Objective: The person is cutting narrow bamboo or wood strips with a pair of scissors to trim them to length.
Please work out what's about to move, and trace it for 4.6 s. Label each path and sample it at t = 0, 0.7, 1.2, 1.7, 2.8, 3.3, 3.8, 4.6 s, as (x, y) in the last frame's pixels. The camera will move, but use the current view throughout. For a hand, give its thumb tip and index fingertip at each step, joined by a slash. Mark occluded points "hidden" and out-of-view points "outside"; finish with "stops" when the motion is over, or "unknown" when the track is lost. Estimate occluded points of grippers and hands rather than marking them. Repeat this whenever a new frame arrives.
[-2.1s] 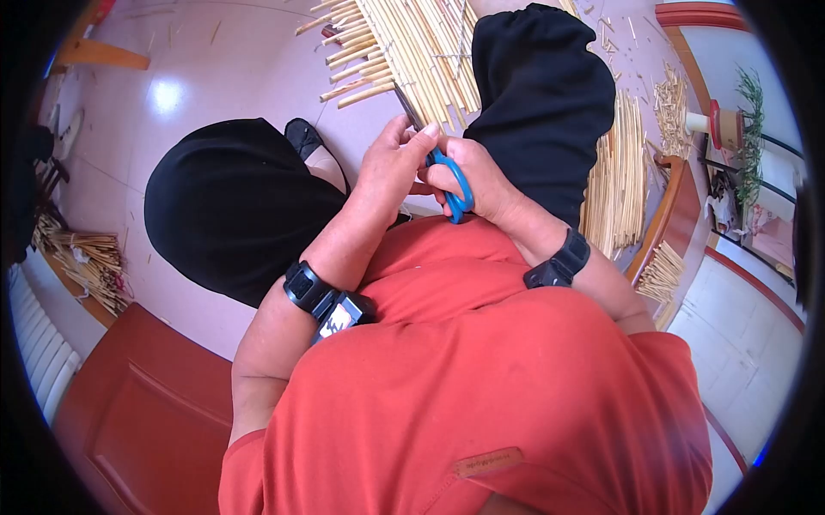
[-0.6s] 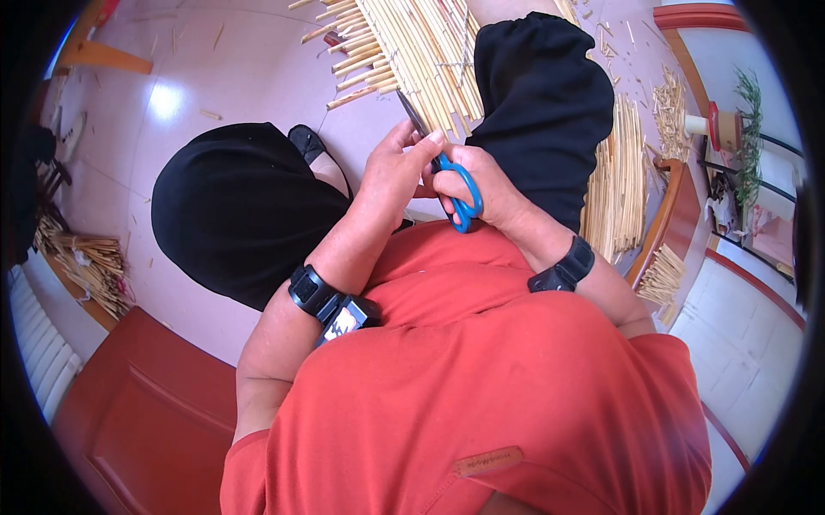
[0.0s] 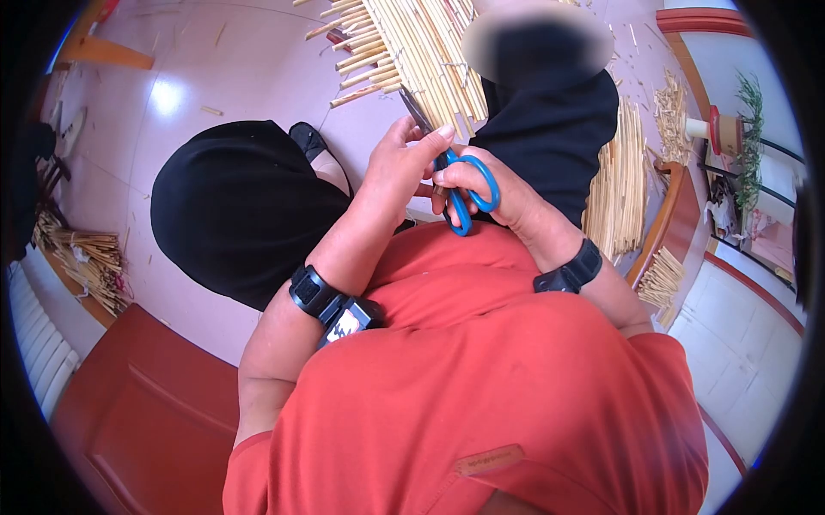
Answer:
left hand: (443, 128)/(439, 136) (447, 123)/(450, 133) (447, 126)/(449, 137) (447, 125)/(449, 139) (443, 125)/(426, 122) (439, 125)/(441, 120) (447, 134)/(445, 141) (437, 116)/(440, 130)

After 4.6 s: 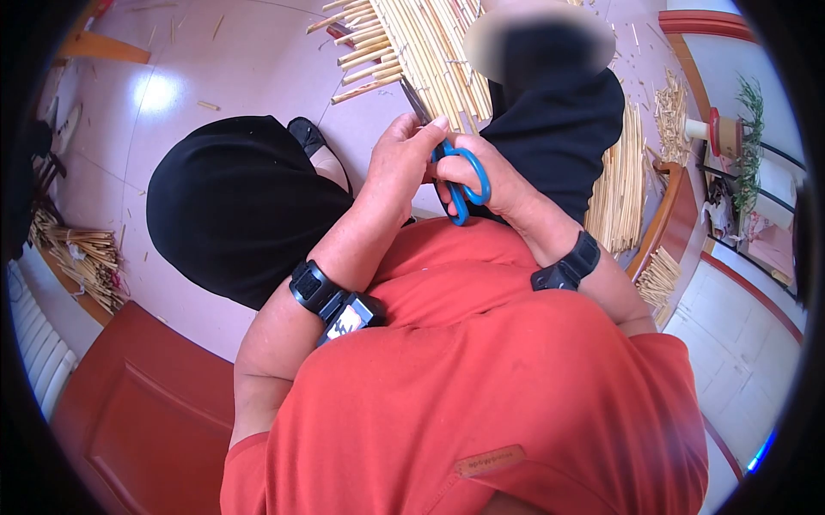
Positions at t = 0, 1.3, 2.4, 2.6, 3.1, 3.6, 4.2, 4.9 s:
left hand: (441, 116)/(443, 129) (439, 114)/(433, 117) (439, 116)/(424, 116) (438, 112)/(430, 113) (433, 114)/(432, 112) (434, 114)/(433, 107) (434, 123)/(437, 111) (466, 128)/(462, 143)

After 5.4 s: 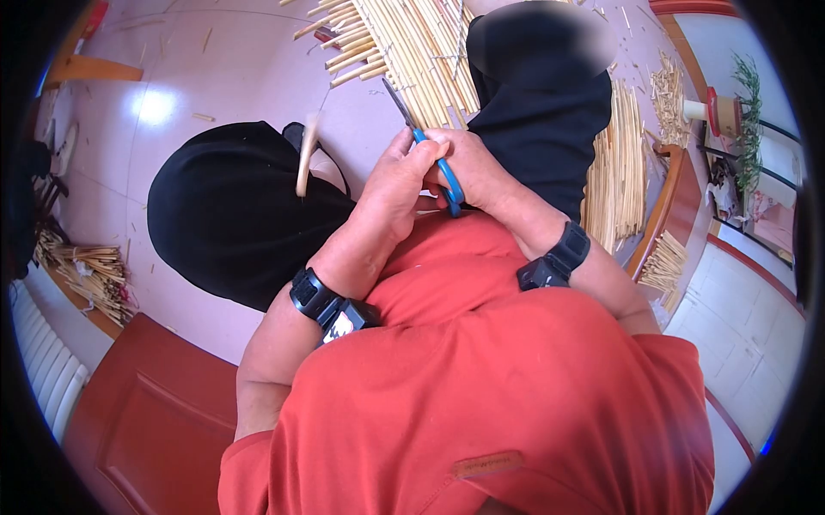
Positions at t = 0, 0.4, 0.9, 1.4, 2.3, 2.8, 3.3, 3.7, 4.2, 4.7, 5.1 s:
blue-handled scissors: (421, 138) (425, 128) (421, 124) (422, 131) (423, 131) (420, 125) (419, 129) (423, 141) (419, 120) stops
left hand: (444, 138)/(443, 140) (445, 114)/(439, 125) (443, 108)/(438, 125) (434, 127)/(439, 128) (457, 121)/(437, 127) (460, 121)/(441, 122) (461, 137)/(443, 130) (470, 149)/(449, 133) (463, 117)/(441, 121) (472, 126)/(432, 125) (464, 125)/(436, 124)
right hand: (417, 161)/(422, 165) (416, 160)/(421, 169) (414, 150)/(410, 165) (415, 162)/(417, 166) (416, 158)/(411, 170) (416, 150)/(413, 156) (412, 155)/(411, 156) (419, 163)/(410, 167) (414, 140)/(408, 147) (423, 131)/(413, 142) (413, 141)/(411, 146)

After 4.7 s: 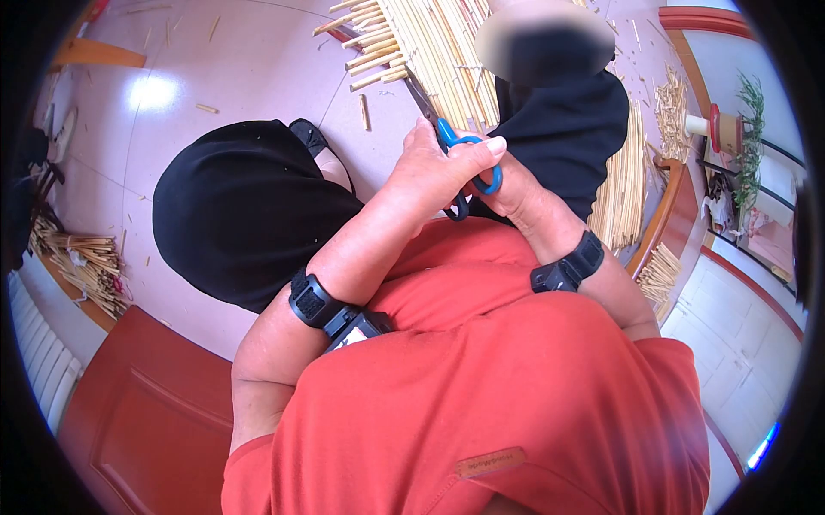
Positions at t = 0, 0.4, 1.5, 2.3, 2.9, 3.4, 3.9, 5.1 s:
left hand: (499, 146)/(454, 137) (493, 146)/(459, 138) (487, 137)/(460, 133) (492, 160)/(460, 138) (484, 125)/(461, 131) (485, 139)/(459, 131) (493, 153)/(457, 133) (492, 157)/(459, 136)
right hand: (450, 146)/(436, 155) (439, 156)/(435, 160) (434, 154)/(425, 161) (434, 165)/(430, 164) (431, 148)/(424, 160) (431, 156)/(426, 159) stops

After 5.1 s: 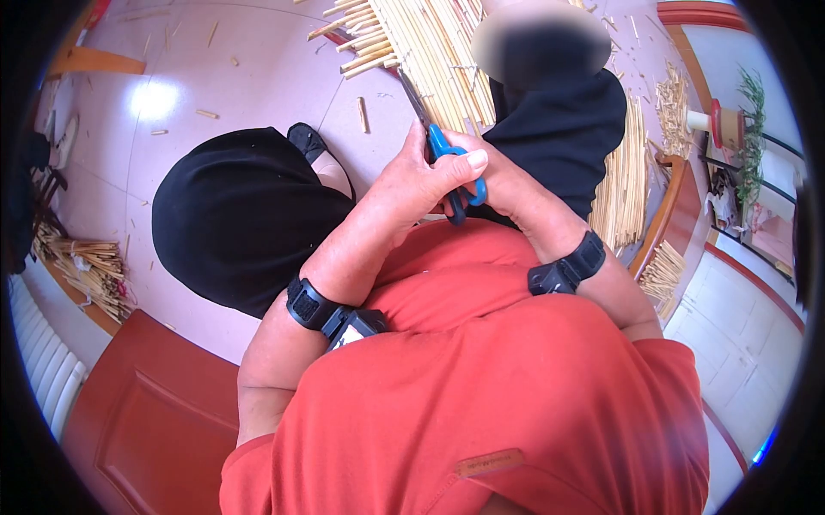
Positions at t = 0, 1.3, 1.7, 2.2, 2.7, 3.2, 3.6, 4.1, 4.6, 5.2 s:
blue-handled scissors: (438, 140) (429, 120) (430, 124) (432, 127) (429, 116) (428, 115) (431, 121) (432, 124) (428, 122) (424, 109)
left hand: (486, 157)/(455, 137) (468, 121)/(449, 123) (469, 133)/(454, 128) (470, 129)/(451, 127) (468, 113)/(452, 119) (467, 115)/(449, 120) (470, 128)/(453, 125) (469, 128)/(451, 126) (467, 123)/(448, 124) (461, 107)/(436, 103)
right hand: (429, 162)/(425, 163) (421, 146)/(418, 148) (419, 150)/(419, 149) (420, 149)/(416, 153) (425, 139)/(416, 144) (422, 142)/(418, 145) (423, 149)/(420, 148) (421, 151)/(418, 150) (419, 145)/(417, 148) (413, 129)/(412, 134)

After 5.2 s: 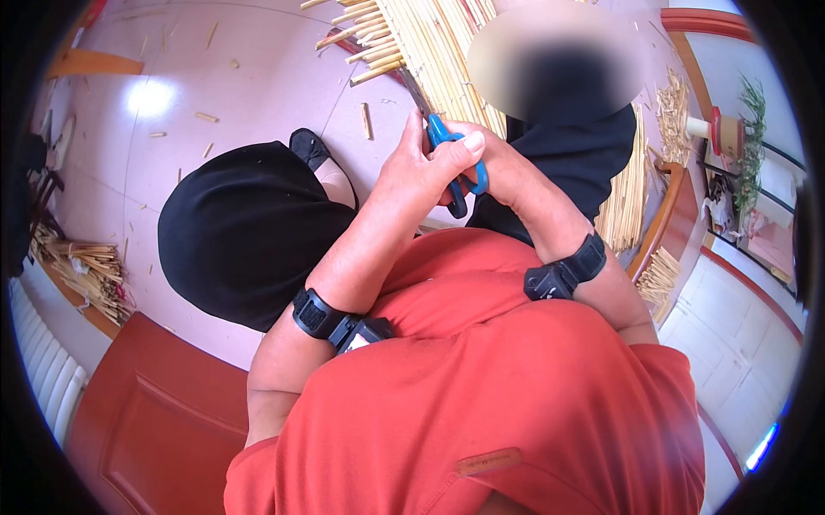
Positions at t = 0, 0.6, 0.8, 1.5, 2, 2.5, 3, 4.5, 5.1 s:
left hand: (481, 137)/(449, 122) (483, 142)/(458, 120) (479, 145)/(460, 127) (480, 140)/(458, 132) (474, 130)/(447, 118) (474, 137)/(456, 119) (479, 142)/(440, 120) (474, 137)/(436, 110) (469, 129)/(436, 104)

